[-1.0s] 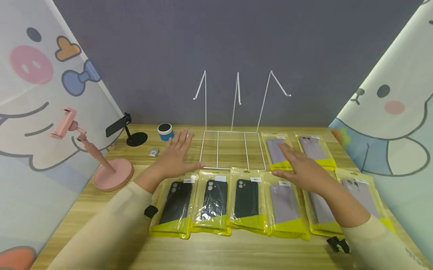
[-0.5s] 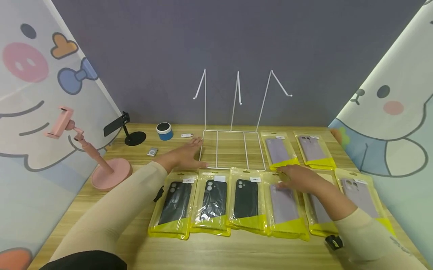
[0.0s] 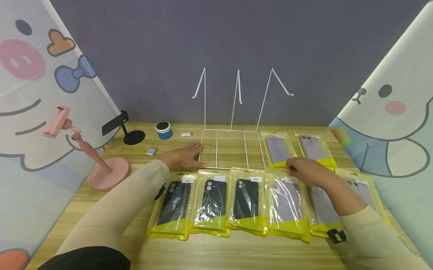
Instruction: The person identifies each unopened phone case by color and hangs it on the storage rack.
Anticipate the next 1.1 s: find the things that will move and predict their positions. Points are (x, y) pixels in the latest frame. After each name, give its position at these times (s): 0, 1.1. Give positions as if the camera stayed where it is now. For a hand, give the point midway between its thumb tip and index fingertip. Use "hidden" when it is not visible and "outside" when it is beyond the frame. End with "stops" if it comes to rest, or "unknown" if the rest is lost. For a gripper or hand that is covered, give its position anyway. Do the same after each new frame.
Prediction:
purple phone case in yellow pouch: (287, 204) (282, 130)
right hand: (291, 176) (300, 97)

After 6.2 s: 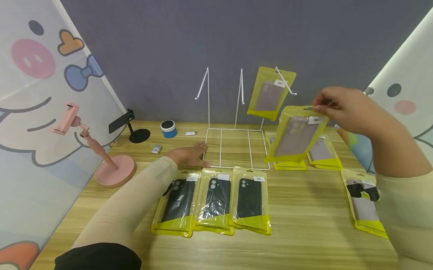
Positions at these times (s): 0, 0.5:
purple phone case in yellow pouch: (296, 136) (281, 116)
right hand: (319, 107) (302, 89)

